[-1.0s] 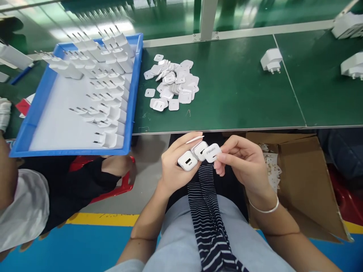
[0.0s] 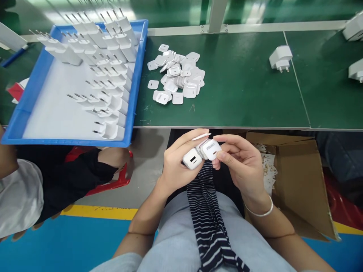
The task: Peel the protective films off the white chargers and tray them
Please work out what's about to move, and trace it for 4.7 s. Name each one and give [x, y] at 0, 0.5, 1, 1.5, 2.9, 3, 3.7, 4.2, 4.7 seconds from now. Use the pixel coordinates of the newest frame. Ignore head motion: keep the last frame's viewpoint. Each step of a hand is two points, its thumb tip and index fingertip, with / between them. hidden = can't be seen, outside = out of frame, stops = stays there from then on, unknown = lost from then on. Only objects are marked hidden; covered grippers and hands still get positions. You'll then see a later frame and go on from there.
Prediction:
pair of white chargers: [199, 155] [199, 155] [201, 156] [201, 156] [191, 149] [193, 149] [194, 154] stops
white square charger faceplate: [212, 150] [209, 150] [210, 151] [209, 151] [198, 145] [200, 144] hidden hidden hidden
white square charger faceplate: [201, 136] [202, 137] [204, 140] [205, 140] [213, 141] [211, 146] [192, 155] stops
left hand: [205, 154]/[212, 139] [205, 153]/[211, 139] [205, 155]/[214, 142] [206, 155]/[215, 143] [201, 151]/[202, 138] [201, 151]/[203, 138] [204, 154]/[208, 145] [203, 154]/[206, 148] [206, 157]/[207, 149]
right hand: [215, 153]/[216, 139] [213, 154]/[212, 140] [213, 154]/[221, 143] [210, 152]/[222, 144] [214, 144]/[218, 136] [209, 150]/[214, 134] [195, 156]/[186, 152] [196, 157]/[192, 149] [195, 157]/[189, 155]

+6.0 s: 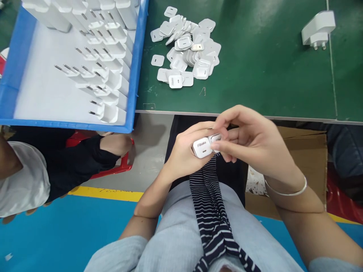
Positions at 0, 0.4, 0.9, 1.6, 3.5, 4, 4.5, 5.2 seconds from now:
pair of white chargers: [318, 29] [318, 29] [318, 29] [318, 29] [318, 29] hidden hidden [259, 105]
white square charger faceplate: [216, 141] [218, 143] [219, 139] [221, 134] hidden hidden hidden hidden
left hand: [219, 148]/[225, 137] [224, 151]/[227, 132] [225, 150]/[225, 130] [224, 142]/[230, 122] unknown
right hand: [211, 147]/[218, 133] [211, 150]/[203, 141] [210, 146]/[202, 144] [209, 155]/[221, 119] [227, 126]/[224, 99] [313, 23]/[306, 18] [355, 48]/outside [253, 119]/[340, 99]

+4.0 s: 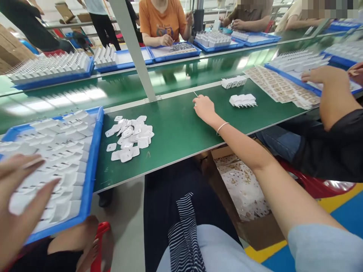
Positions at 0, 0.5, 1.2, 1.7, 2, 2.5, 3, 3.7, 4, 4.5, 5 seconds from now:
pair of white chargers: hidden hidden [183, 156] [161, 181] [171, 196] [171, 192] [170, 193] [177, 193] [178, 193] [180, 194] [182, 194]
white square charger faceplate: hidden hidden hidden hidden [170, 177] [173, 175] [183, 172] [180, 186] [180, 186] [182, 187] [183, 186]
white square charger faceplate: hidden [114, 169] hidden hidden hidden [166, 180] [164, 178] [170, 177] [170, 177] [174, 179] [176, 179]
right hand: [197, 106]/[193, 103] [224, 106]/[237, 90] [179, 169]/[193, 153] [182, 169]/[180, 161] [171, 171]/[174, 176] [176, 174]/[179, 168] [182, 173]/[189, 178] [182, 187]/[187, 191] [181, 186]/[187, 190] [183, 186]/[194, 194] [182, 186]/[195, 191]

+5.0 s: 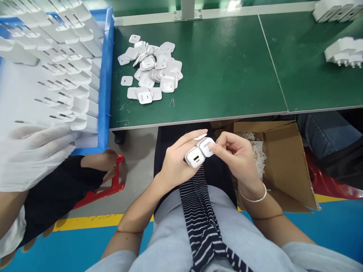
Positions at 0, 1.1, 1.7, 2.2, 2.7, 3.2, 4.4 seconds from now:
pair of white chargers: [200, 153] [197, 157] [196, 159] [194, 163] [194, 154] stops
white square charger faceplate: [208, 147] [204, 153] [202, 155] [201, 161] [201, 147] stops
white square charger faceplate: [201, 137] [199, 142] [202, 140] [202, 143] [198, 158] [192, 157] [192, 159]
left hand: [203, 154]/[210, 140] [201, 157]/[208, 145] [197, 159]/[208, 147] [196, 164]/[205, 153] [195, 155]/[201, 141] [197, 154]/[199, 139] [196, 155]/[201, 142]
right hand: [207, 146]/[221, 156] [210, 136]/[217, 149] [202, 143]/[209, 147] [207, 144]/[209, 147] [203, 159]/[205, 168] [197, 162]/[201, 170] [196, 159]/[199, 170]

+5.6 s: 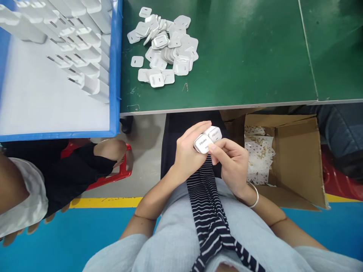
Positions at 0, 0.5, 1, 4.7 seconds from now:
left hand: [209, 141]/[214, 127] [206, 142]/[213, 128] [207, 142]/[212, 129] [189, 104]/[185, 97]

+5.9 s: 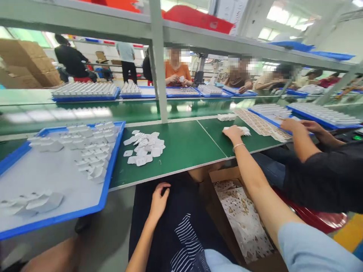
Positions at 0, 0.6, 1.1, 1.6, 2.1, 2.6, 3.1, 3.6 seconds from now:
pair of white chargers: [228, 131] [158, 197] [136, 211] [133, 214] [140, 211] [164, 179] [169, 167] [170, 166]
white square charger faceplate: hidden hidden hidden hidden [144, 163] [162, 160] [176, 149] [178, 148]
left hand: [171, 185]/[170, 185] [164, 194]/[156, 184] [145, 202]/[138, 197] [139, 207]/[131, 202] [147, 207]/[137, 198] [171, 179]/[164, 167] [177, 165]/[172, 153] [176, 163]/[171, 151]
right hand: [226, 127]/[231, 126] [160, 206]/[156, 183] [144, 222]/[135, 196] [148, 163]/[144, 158] [147, 163]/[147, 162] [160, 164]/[158, 163] [174, 149]/[177, 149] [178, 149]/[177, 144]

